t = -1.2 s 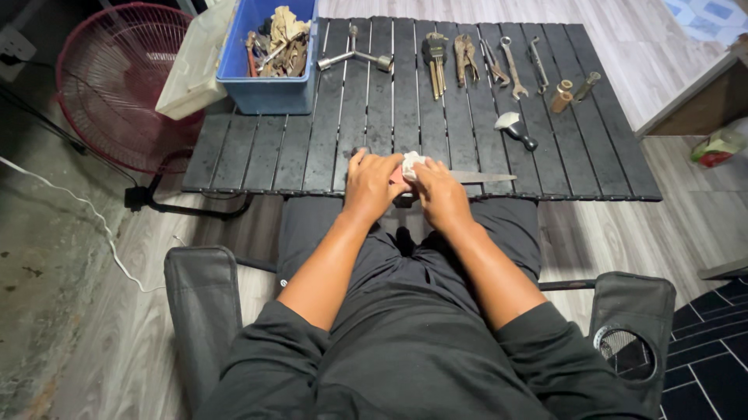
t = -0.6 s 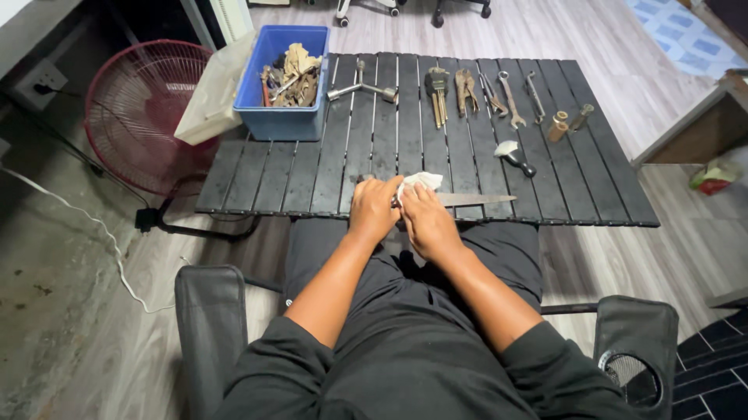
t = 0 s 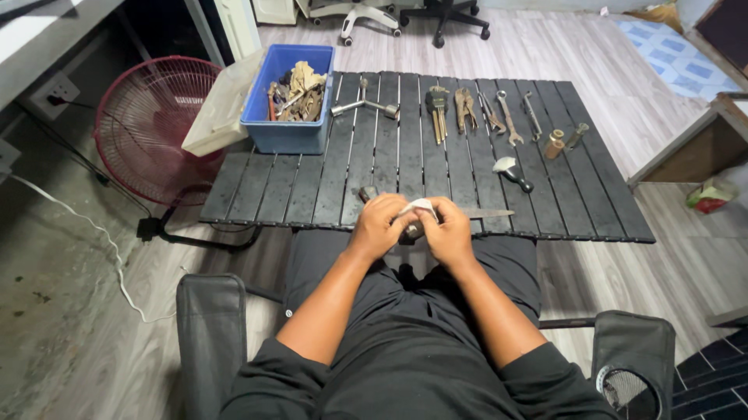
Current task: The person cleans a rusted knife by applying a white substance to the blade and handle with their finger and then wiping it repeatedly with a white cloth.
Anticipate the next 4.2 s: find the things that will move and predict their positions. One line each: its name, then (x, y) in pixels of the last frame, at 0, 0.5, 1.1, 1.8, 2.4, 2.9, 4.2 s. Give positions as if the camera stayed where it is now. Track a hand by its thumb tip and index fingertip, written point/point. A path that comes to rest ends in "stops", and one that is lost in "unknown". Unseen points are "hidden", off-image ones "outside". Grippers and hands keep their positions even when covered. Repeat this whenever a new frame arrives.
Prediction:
white cloth: (418, 208) (403, 217) (406, 219) (399, 210) (405, 208) (409, 214) (404, 221)
left hand: (415, 217)/(410, 203) (397, 202)/(391, 191) (383, 192)/(396, 202) (419, 239)/(412, 207) (424, 237)/(419, 203) (426, 234)/(417, 202) (414, 236)/(402, 203)
right hand: (422, 210)/(420, 206) (419, 209)/(421, 211) (422, 206)/(425, 200) (433, 231)/(429, 207) stops

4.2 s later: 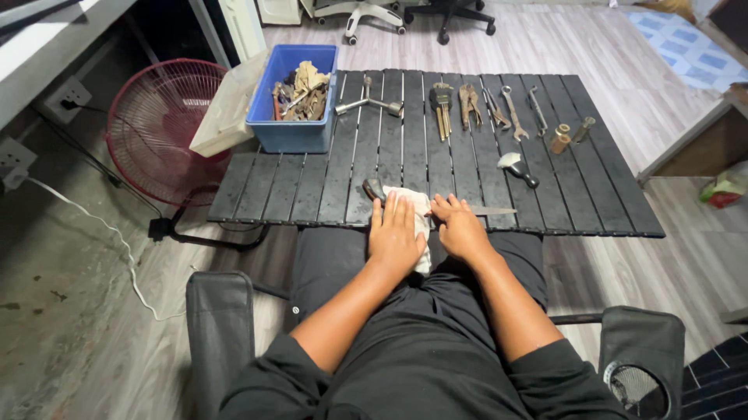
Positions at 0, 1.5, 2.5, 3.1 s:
white cloth: (410, 217) (407, 201) (408, 196) (412, 204)
left hand: (420, 232)/(408, 199) (422, 231)/(412, 198) (420, 216)/(414, 189) (420, 225)/(413, 196)

